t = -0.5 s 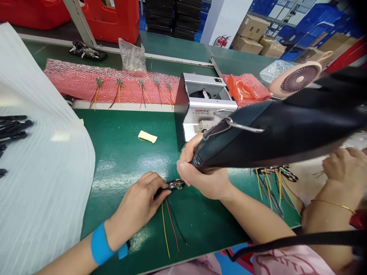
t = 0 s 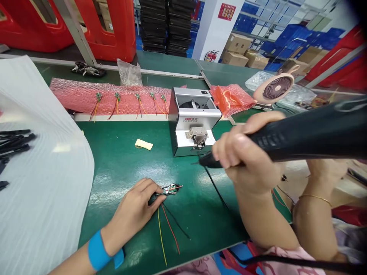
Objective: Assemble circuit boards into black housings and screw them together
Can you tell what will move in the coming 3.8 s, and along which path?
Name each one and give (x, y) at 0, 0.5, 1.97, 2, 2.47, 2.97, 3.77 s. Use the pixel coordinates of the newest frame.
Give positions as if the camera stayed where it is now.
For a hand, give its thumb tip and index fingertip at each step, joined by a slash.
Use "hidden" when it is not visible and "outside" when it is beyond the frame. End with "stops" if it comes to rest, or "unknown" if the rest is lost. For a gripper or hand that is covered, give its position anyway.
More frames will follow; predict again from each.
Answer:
black electric screwdriver: (298, 137) (306, 90) hidden hidden (234, 201) (306, 134) (242, 156)
left hand: (162, 196)/(161, 196) (162, 195)/(161, 194) (163, 195)/(165, 190) (163, 195)/(166, 191) (164, 196)/(164, 194) (163, 194)/(166, 190) (165, 195)/(167, 186)
right hand: (226, 138)/(245, 137) (218, 103)/(231, 105) unknown

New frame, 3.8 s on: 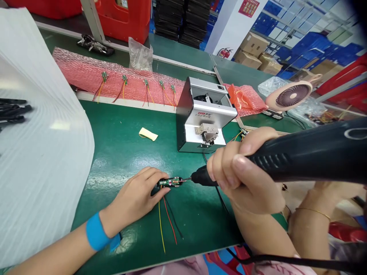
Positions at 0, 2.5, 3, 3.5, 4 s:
black electric screwdriver: (292, 158) hidden hidden outside outside

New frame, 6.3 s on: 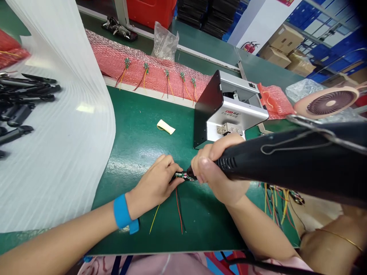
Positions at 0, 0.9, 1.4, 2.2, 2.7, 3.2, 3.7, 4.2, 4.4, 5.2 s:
black electric screwdriver: (281, 159) (306, 231) (211, 204) stops
left hand: (181, 178)/(181, 173) (175, 174)/(175, 168) (177, 176)/(172, 168) (181, 181)/(181, 174) (180, 180)/(181, 167) (177, 175)/(170, 182) (175, 176)/(167, 185) (174, 174)/(169, 182) (173, 178)/(168, 184) (176, 176)/(163, 187)
right hand: (199, 157)/(204, 159) (246, 213)/(263, 211) (214, 181)/(202, 176) (184, 186)/(184, 172) (190, 178)/(186, 166) (189, 175)/(182, 166) (186, 170)/(180, 179) (185, 172)/(175, 171) (183, 176)/(175, 175) (183, 183)/(177, 173)

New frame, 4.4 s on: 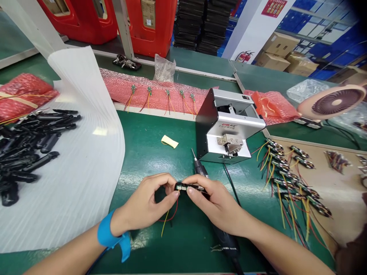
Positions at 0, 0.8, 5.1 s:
left hand: (178, 192)/(174, 198) (181, 190)/(169, 201) (129, 147)/(143, 136)

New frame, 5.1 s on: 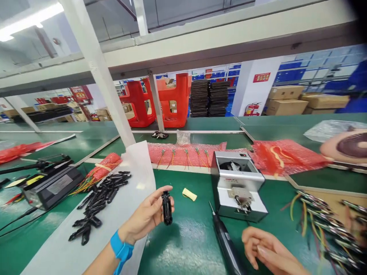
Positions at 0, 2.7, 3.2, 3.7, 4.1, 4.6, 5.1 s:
black plastic housing: (167, 208) (211, 247) (212, 247) (214, 247) (216, 247) (211, 245) (200, 242)
green circuit board with wires: (206, 152) (205, 242) (205, 246) (205, 242) (207, 242) (204, 241) (202, 247)
left hand: (164, 198)/(170, 190) (200, 245)/(198, 243) (201, 248)/(203, 245) (201, 242)/(201, 252) (200, 241)/(201, 259) (200, 241)/(203, 248) (192, 246)/(202, 243)

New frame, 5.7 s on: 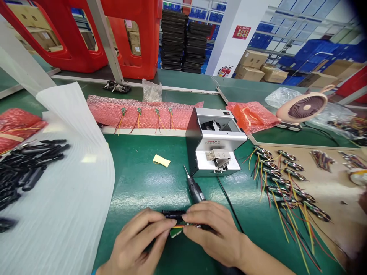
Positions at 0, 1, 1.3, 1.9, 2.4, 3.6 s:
black plastic housing: (176, 215) (176, 215) (176, 215) (176, 215) (174, 219) (169, 218)
green circuit board with wires: (178, 230) (181, 228) (182, 228) (181, 227) (173, 223) (167, 220)
left hand: (162, 227)/(178, 224) (168, 234)/(176, 226) (169, 234)/(177, 227) (167, 251)/(176, 229) (163, 224)/(172, 220) (162, 229)/(161, 233)
right hand: (188, 228)/(183, 225) (188, 227)/(186, 232) (191, 226)/(184, 230) (191, 221)/(182, 226) (183, 224)/(175, 222) (173, 223)/(173, 221)

